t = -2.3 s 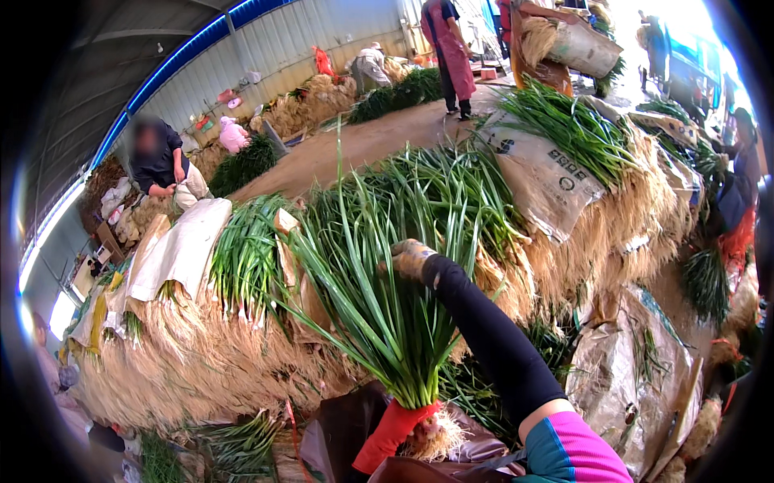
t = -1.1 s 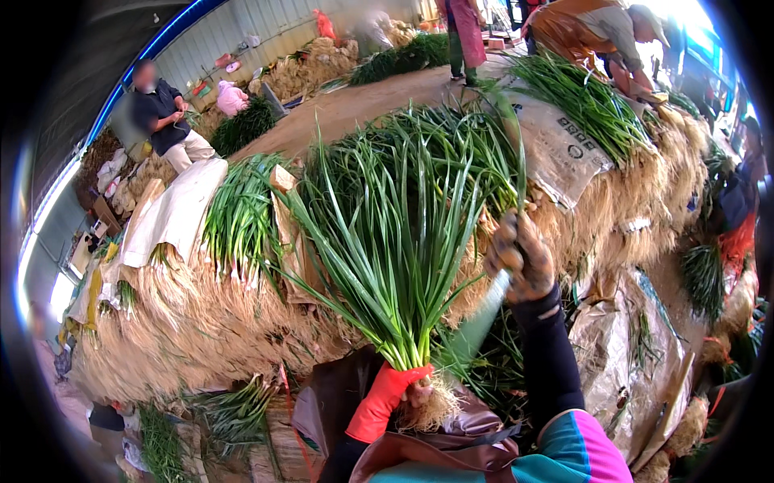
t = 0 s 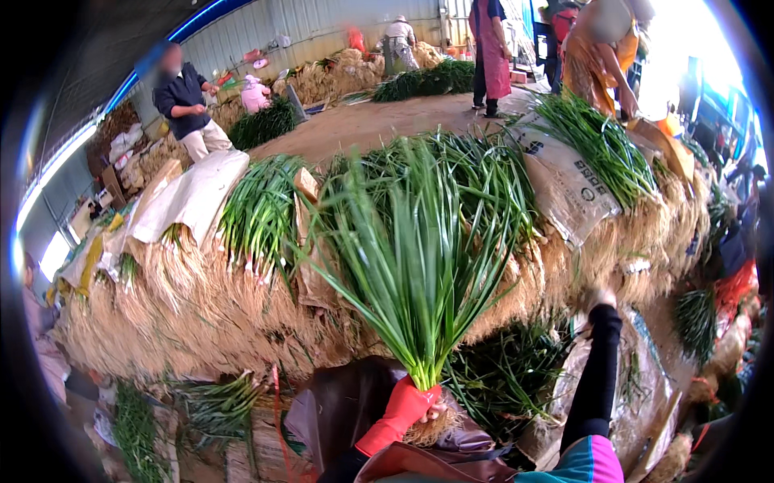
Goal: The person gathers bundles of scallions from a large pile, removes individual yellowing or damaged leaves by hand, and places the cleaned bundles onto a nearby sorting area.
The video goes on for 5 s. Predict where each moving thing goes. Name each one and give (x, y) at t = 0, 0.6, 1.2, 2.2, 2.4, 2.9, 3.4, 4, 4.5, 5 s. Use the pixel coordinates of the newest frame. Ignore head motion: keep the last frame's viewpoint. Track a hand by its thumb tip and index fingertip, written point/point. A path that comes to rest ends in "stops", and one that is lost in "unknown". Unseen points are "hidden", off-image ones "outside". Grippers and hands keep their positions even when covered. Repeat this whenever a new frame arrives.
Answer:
large bunch of scallions: (417, 308) (432, 314) (426, 320) (330, 342) (312, 354) (310, 387) (262, 447) (206, 462) (215, 472) (243, 446)
left hand: (438, 388)/(436, 387) (437, 383)/(432, 361) (435, 383)/(430, 367) (336, 418)/(343, 412) (314, 437)/(324, 422) (304, 458)/(316, 445) outside (232, 466)/(232, 457) (265, 471)/(266, 471) (285, 438)/(288, 446)
right hand: (581, 283)/(588, 276) (385, 220)/(415, 198) (445, 219)/(452, 218) (410, 314)/(390, 294) (406, 259)/(390, 245) (431, 212)/(422, 198) (447, 209)/(450, 205) (552, 346)/(546, 316) (392, 298)/(384, 263) (297, 336)/(269, 322)

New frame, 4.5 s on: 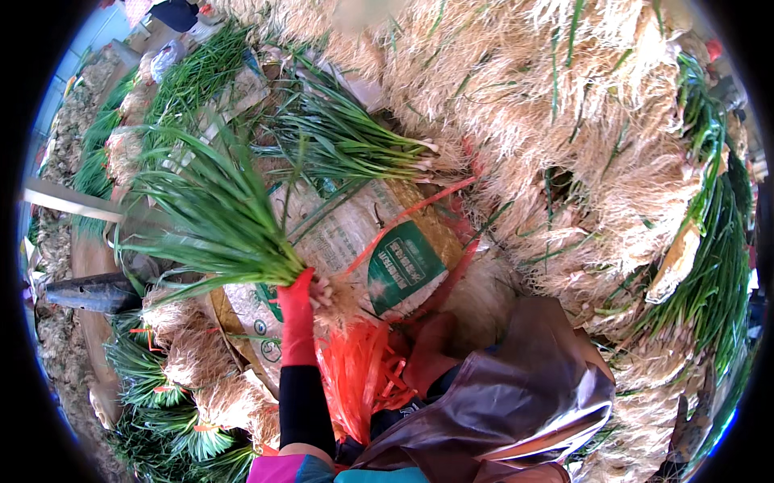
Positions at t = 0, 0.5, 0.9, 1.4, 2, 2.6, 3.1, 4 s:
large bunch of scallions: (242, 235) (315, 216) stops
small bunch of scallions: (353, 139) (353, 139) (353, 139) (353, 139) (375, 139) (368, 89) (366, 197) (362, 205)
left hand: (310, 274)/(310, 272) (371, 247)/(360, 252) (364, 274)/(365, 245) (372, 270)/(379, 240) (392, 186)/(401, 181) (367, 99)/(375, 81) (375, 231)/(383, 230) (359, 250)/(361, 255)
right hand: (682, 395)/(707, 370) (657, 337)/(666, 279) (615, 307)/(611, 251) (443, 311)/(439, 307) (406, 158)/(412, 135) (399, 117)/(407, 101) (385, 256)/(389, 245) (436, 294)/(437, 291)

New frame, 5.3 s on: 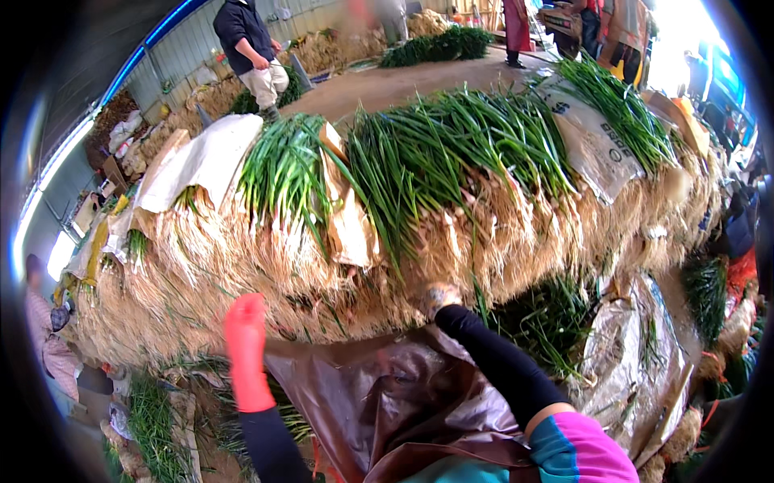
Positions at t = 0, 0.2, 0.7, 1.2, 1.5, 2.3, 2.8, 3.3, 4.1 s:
fanned bunch of scallions: hidden (390, 241) (406, 273) (415, 276) (419, 275) (409, 260) (419, 266) (421, 262) (409, 295)
left hand: (257, 304)/(259, 300) (396, 290)/(394, 289) (408, 323)/(424, 322) (423, 326)/(432, 336) (419, 325)/(429, 333) (439, 292)/(448, 297) (439, 306)/(447, 313) (442, 324)/(448, 325) (428, 338)/(438, 339)
right hand: (414, 301)/(428, 298) (417, 312)/(423, 308) (411, 297)/(404, 300) (423, 293)/(419, 291) (429, 315)/(426, 317) (454, 325)/(462, 316) (439, 284)/(444, 278) (448, 302)/(452, 300) (463, 313)/(457, 315)

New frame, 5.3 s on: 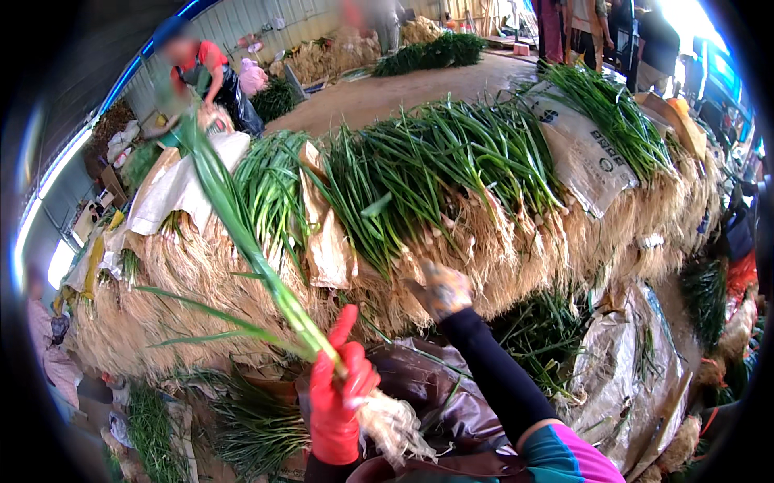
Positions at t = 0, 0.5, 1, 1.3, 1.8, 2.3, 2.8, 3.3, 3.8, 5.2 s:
fanned bunch of scallions: (278, 296) (342, 306) (340, 311) (311, 308) (285, 308) (283, 307) (309, 304) (325, 316) (288, 315) (314, 303)
left hand: (322, 347)/(349, 317) (386, 331)/(396, 338) (380, 337)/(390, 345) (329, 329)/(346, 321) (310, 340)/(311, 306) (305, 323)/(309, 296) (350, 320)/(365, 318) (366, 334)/(382, 333) (340, 338)/(349, 344) (356, 319)/(366, 321)
right hand: (414, 282)/(426, 270) (425, 323)/(423, 316) (420, 312)/(422, 309) (386, 319)/(392, 312) (346, 286)/(352, 289) (488, 370)/(495, 369) (391, 296)/(398, 296) (372, 299)/(365, 304) (471, 355)/(475, 345) (399, 293)/(400, 292)

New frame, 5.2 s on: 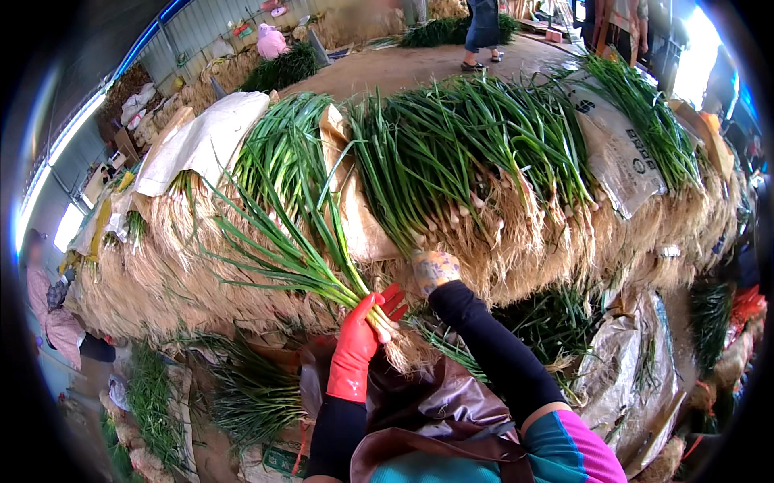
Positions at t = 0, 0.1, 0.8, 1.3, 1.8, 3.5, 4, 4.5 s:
fanned bunch of scallions: (327, 275) (329, 277) (337, 289) (338, 285) (343, 287) (347, 294) (343, 286) (351, 291)
left hand: (370, 296)/(380, 298) (374, 295)/(385, 298) (371, 311)/(382, 315) (380, 320)/(388, 310) (383, 312)/(389, 308) (379, 321)/(388, 318) (372, 314)/(382, 299) (377, 322)/(385, 316)
right hand: (416, 271)/(417, 270) (420, 267)/(422, 268) (409, 287)/(401, 289) (430, 303)/(436, 299) (407, 332)/(419, 323) (390, 286)/(396, 287) (430, 296)/(434, 296) (421, 301)/(430, 296)

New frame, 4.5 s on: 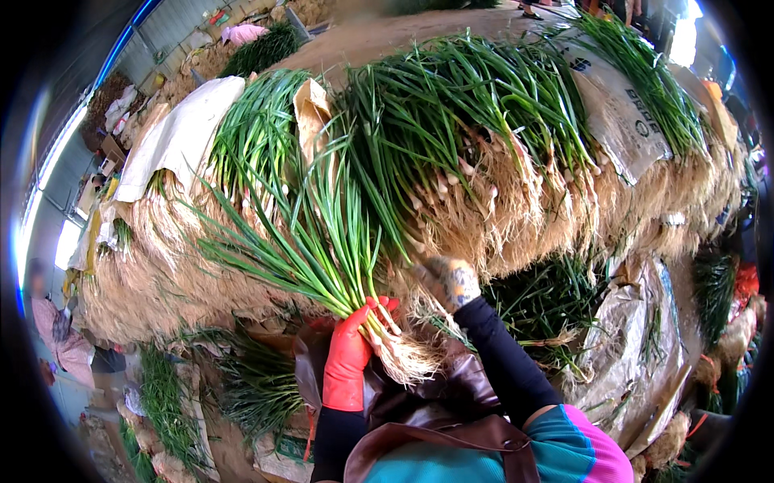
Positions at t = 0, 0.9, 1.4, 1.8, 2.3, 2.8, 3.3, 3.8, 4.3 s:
fanned bunch of scallions: (336, 275) (338, 284) (333, 274) (309, 263) (341, 270) (339, 272) (338, 272) (340, 273) (340, 267)
left hand: (366, 306)/(375, 298) (365, 320)/(377, 306) (364, 302)/(375, 290) (339, 300)/(356, 283) (363, 303)/(376, 299) (369, 311)/(380, 308) (369, 307)/(385, 306) (373, 309)/(383, 307) (370, 297)/(384, 288)
right hand: (412, 280)/(422, 273) (404, 273)/(406, 265) (410, 276)/(416, 265) (396, 279)/(407, 275) (386, 272)/(386, 275) (386, 253)/(383, 259) (394, 270)/(392, 283) (396, 309)/(397, 314) (412, 309)/(419, 304)

